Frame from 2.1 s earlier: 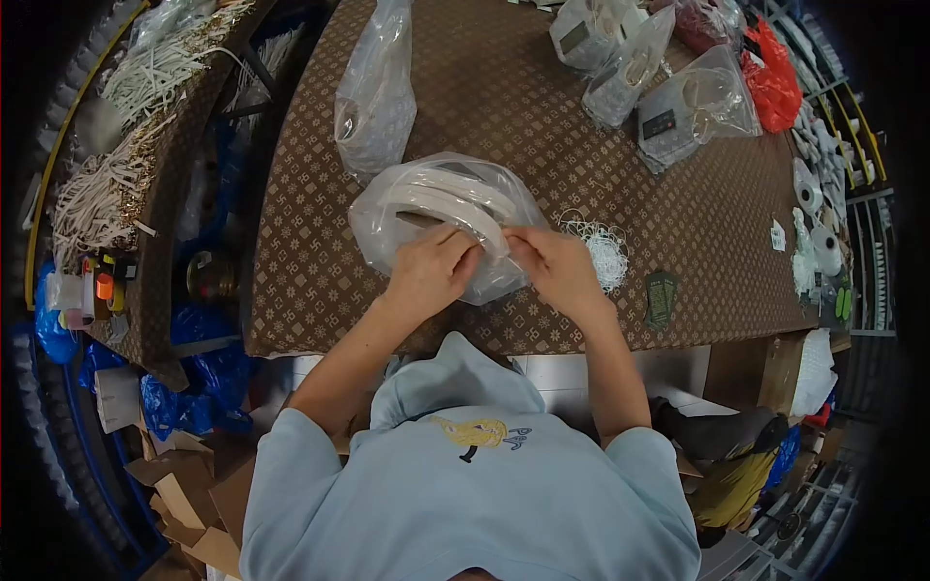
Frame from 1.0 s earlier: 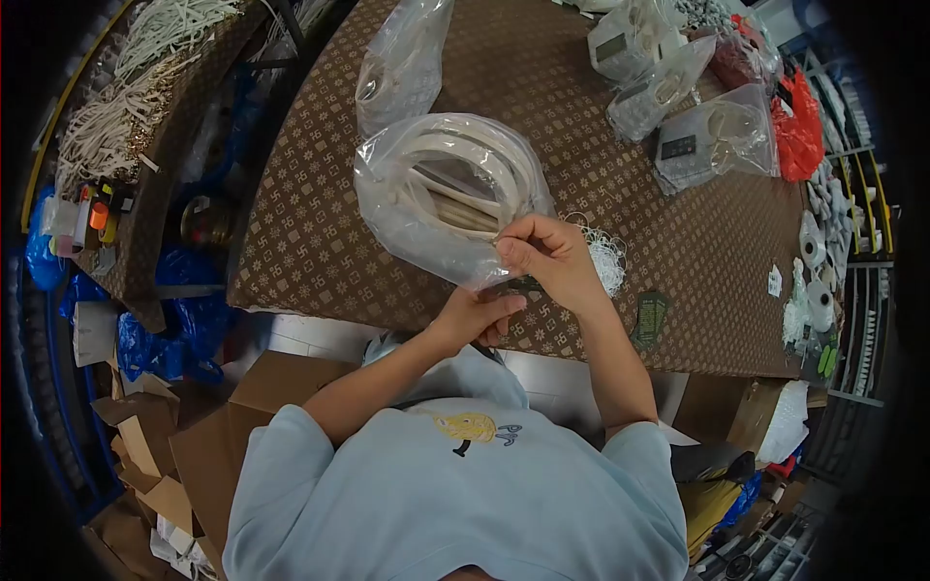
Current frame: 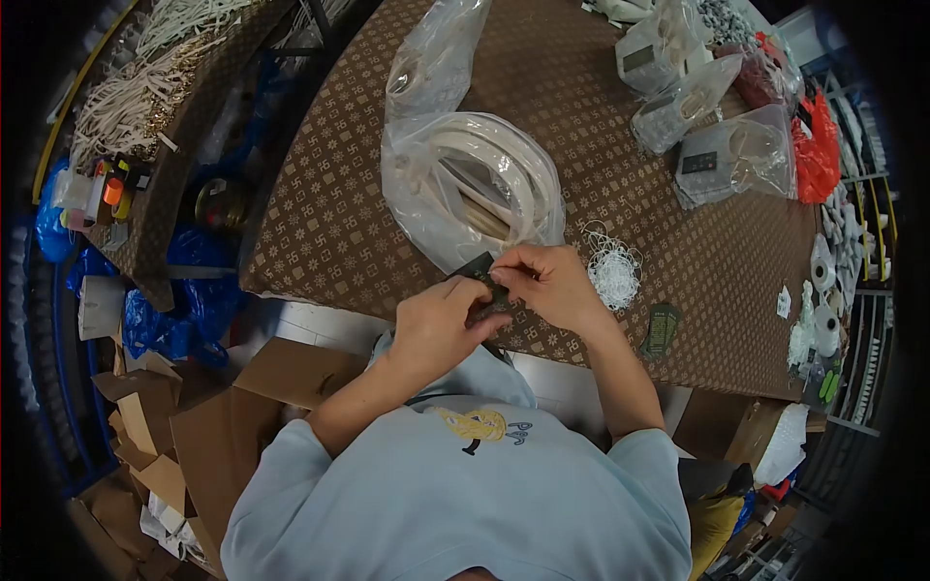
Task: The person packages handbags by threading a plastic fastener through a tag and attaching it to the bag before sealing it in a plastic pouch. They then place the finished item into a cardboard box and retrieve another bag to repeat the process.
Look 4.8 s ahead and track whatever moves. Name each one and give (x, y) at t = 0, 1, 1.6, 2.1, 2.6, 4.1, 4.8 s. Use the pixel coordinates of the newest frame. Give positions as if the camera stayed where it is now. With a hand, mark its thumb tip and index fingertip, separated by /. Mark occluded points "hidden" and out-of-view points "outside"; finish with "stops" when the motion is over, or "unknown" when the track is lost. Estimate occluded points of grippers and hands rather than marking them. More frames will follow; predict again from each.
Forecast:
white handbag in clear plastic pouch: (474, 192) (474, 187) (474, 188) (475, 188) (474, 180) (497, 172) (496, 179)
dark green hang tag: (480, 283) (482, 270) (504, 307) (491, 305) (504, 310) hidden hidden
left hand: (497, 311)/(481, 293) (494, 291)/(483, 278) (485, 281)/(498, 280) (485, 283)/(491, 280) (486, 274)/(494, 259) (403, 118)/(418, 23) (450, 97)/(453, 99)
right hand: (500, 274)/(496, 272) (503, 279)/(507, 275) (509, 282)/(511, 277) (505, 289)/(504, 277) (527, 290)/(522, 272) (608, 215)/(618, 176) (615, 172)/(606, 173)

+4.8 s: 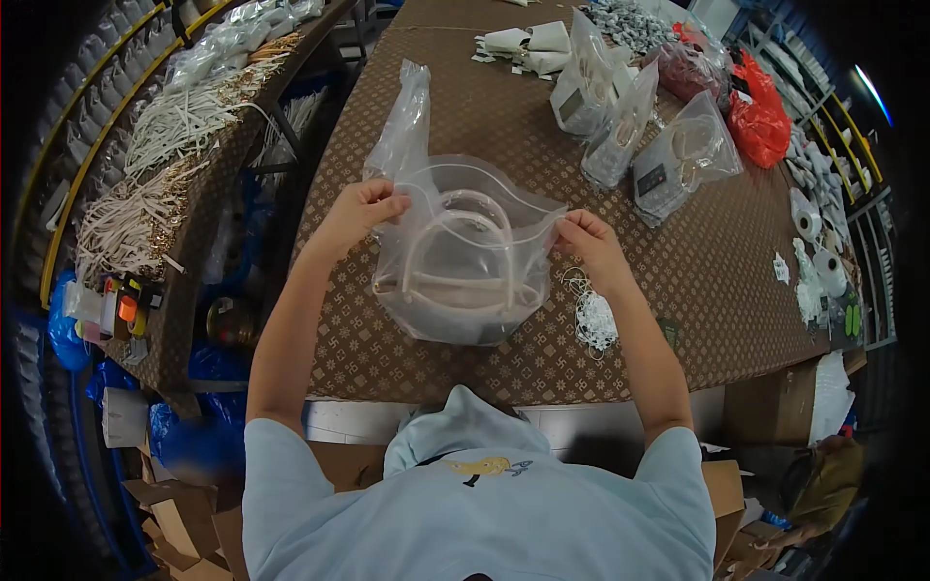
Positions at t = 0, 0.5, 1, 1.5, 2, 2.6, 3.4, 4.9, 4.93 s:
white handbag in clear plastic pouch: (464, 259) (468, 259) (469, 257) (442, 275) (454, 270) (436, 262) (427, 282) (777, 321) (790, 319)
white handbag in clear plastic pouch: (403, 128) (403, 128) (403, 128) (403, 128) (403, 128) (403, 128) (403, 128) (430, 192) (427, 187)
dark green hang tag: hidden hidden hidden hidden hidden (488, 327) hidden (707, 363) (719, 353)
left hand: (410, 202)/(414, 201) (343, 231)/(350, 229) (331, 215)/(332, 219) (296, 245)/(294, 249) (335, 231)/(326, 206) (554, 249)/(553, 242) (305, 229)/(298, 229) (386, 199)/(382, 186) (387, 194)/(383, 180)
right hand: (558, 223)/(553, 226) (611, 247)/(608, 240) (600, 242)/(602, 238) (568, 263)/(573, 254) (565, 255)/(574, 247) (572, 255)/(579, 247) (575, 258)/(584, 254) (756, 360)/(760, 360) (764, 350)/(769, 352)

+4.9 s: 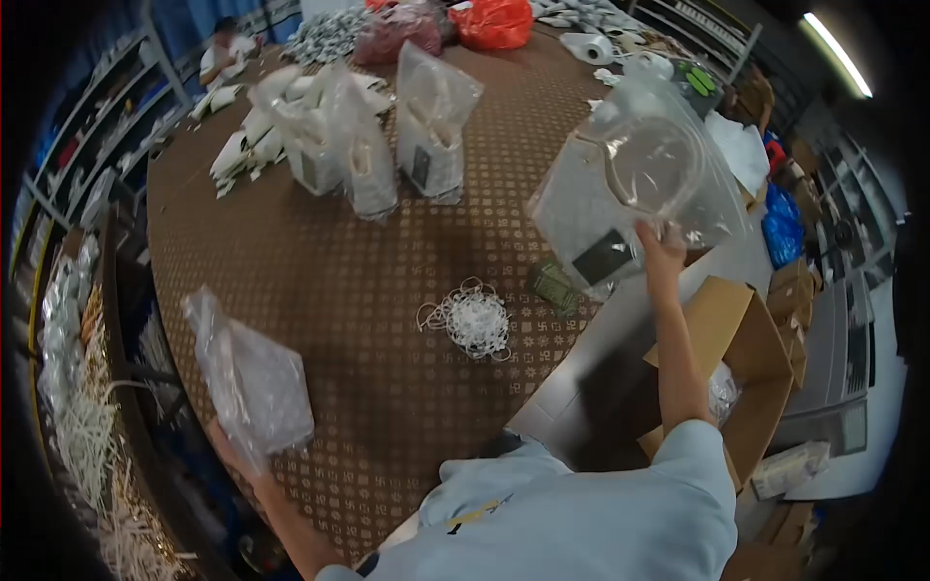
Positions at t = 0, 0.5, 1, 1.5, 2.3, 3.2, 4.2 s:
white handbag in clear plastic pouch: (639, 182) (543, 100) (512, 130) stops
dark green hang tag: (602, 257) (518, 156) (509, 158) stops
dark green hang tag: (555, 286) (555, 286) (552, 281) (480, 331) (407, 431) (406, 438) (346, 494)
thin white plastic tag fastener: hidden hidden hidden hidden hidden (388, 427) (338, 480)
left hand: (236, 408)/(224, 400) (222, 297)/(206, 289) (248, 428)/(250, 421) (396, 423)/(363, 412) (374, 432)/(377, 426) (388, 434)/(382, 426) (346, 495)/(332, 482)
right hand: (640, 221)/(647, 214) (527, 127)/(540, 120) (543, 269)/(555, 243) (485, 352)/(492, 320) (413, 324)/(411, 319) (393, 427)/(364, 405) (343, 478)/(346, 479)

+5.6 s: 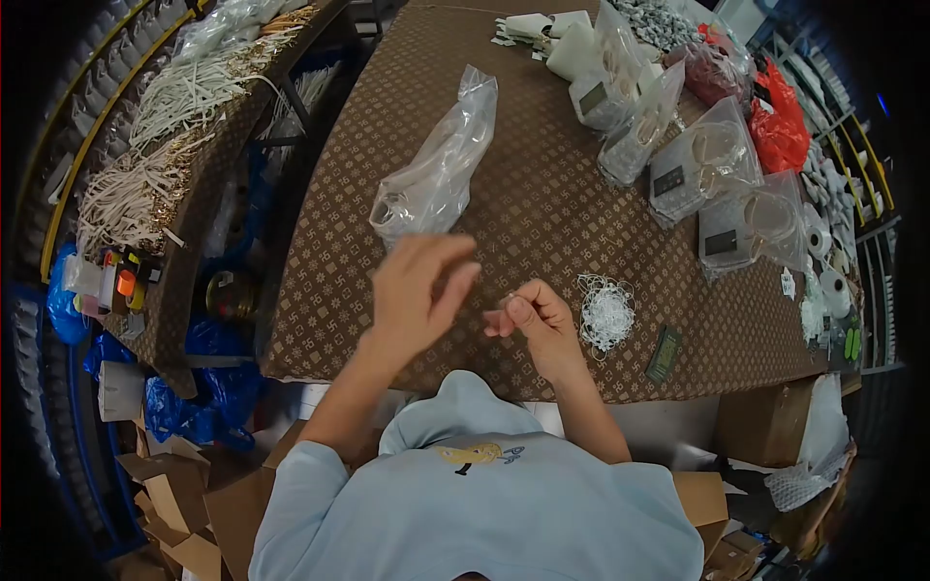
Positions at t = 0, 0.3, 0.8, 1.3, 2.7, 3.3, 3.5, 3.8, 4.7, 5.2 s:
white handbag in clear plastic pouch: (434, 171) (454, 162) (482, 223) (478, 223) (455, 247) (460, 280) (463, 287) (476, 292) (461, 293) (489, 249)
dark green hang tag: (494, 328) (482, 313) hidden hidden (504, 309) hidden hidden hidden hidden hidden
thin white plastic tag fastener: (509, 299) (527, 278) hidden hidden (516, 290) hidden hidden hidden hidden hidden
left hand: (469, 255)/(462, 236) (440, 187)/(434, 184) (442, 291)/(446, 276) (457, 252)/(465, 202) (409, 265)/(444, 251) (458, 304)/(480, 284) (488, 323)/(493, 296) (496, 333)/(497, 321) (448, 194)/(450, 183) (498, 305)/(514, 274)
right hand: (514, 304)/(507, 309) (510, 272)/(508, 289) (471, 258)/(481, 269) (466, 245)/(474, 254) (492, 219)/(484, 245) (502, 282)/(486, 280) (509, 301)/(492, 295) (503, 324)/(492, 319) (524, 396)/(527, 384) (516, 271)/(523, 239)

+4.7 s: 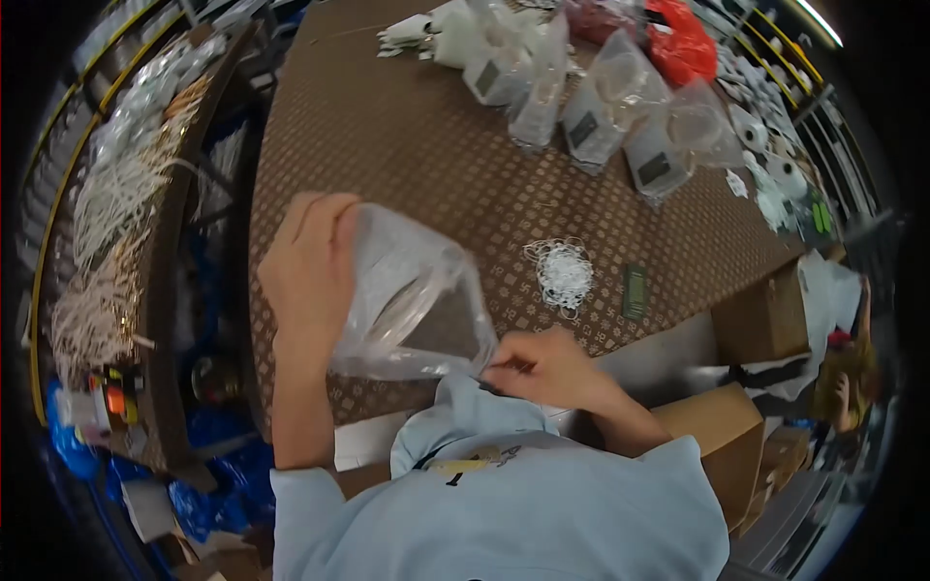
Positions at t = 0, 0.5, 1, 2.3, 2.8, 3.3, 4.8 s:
white handbag in clear plastic pouch: (410, 301) (421, 254) (404, 281) (410, 262) (395, 260) (406, 251) (394, 262)
left hand: (351, 214)/(350, 203) (432, 298)/(432, 264) (387, 240)/(392, 220) (432, 284)/(427, 277) (470, 297)/(464, 282) (451, 282)/(447, 275) (427, 257)/(432, 255)
right hand: (495, 375)/(494, 362) (448, 262)/(444, 231) (435, 277)/(445, 250) (477, 261)/(475, 276) (490, 245)/(479, 278) (464, 282)/(461, 277) (451, 269)/(452, 256)

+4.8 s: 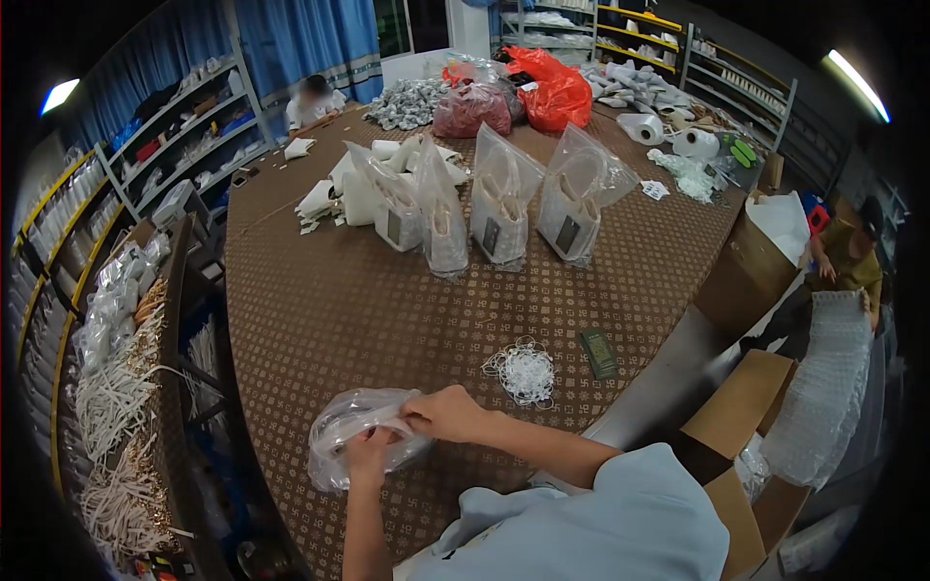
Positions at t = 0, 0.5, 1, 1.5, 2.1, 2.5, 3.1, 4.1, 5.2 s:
white handbag in clear plastic pouch: (363, 433) (363, 437) (365, 432) (355, 425) (347, 409) stops
dark green hang tag: hidden hidden hidden hidden (404, 392) (406, 391) (397, 434) (392, 430) (407, 429)
left hand: (387, 420)/(392, 416) (391, 423)/(394, 416) (383, 440)/(378, 435) (375, 445)/(362, 444) (417, 420)/(399, 414) (422, 407)/(428, 407) (400, 450)/(391, 441) (385, 428)/(393, 421) (393, 419)/(396, 410)
right hand: (409, 424)/(406, 413) (409, 426)/(404, 417) (406, 467)/(391, 451) (392, 445)/(390, 435) (400, 429)/(405, 429) (406, 427)/(409, 428) (404, 420)/(406, 422) (402, 420)/(402, 416) (415, 415)/(417, 408)

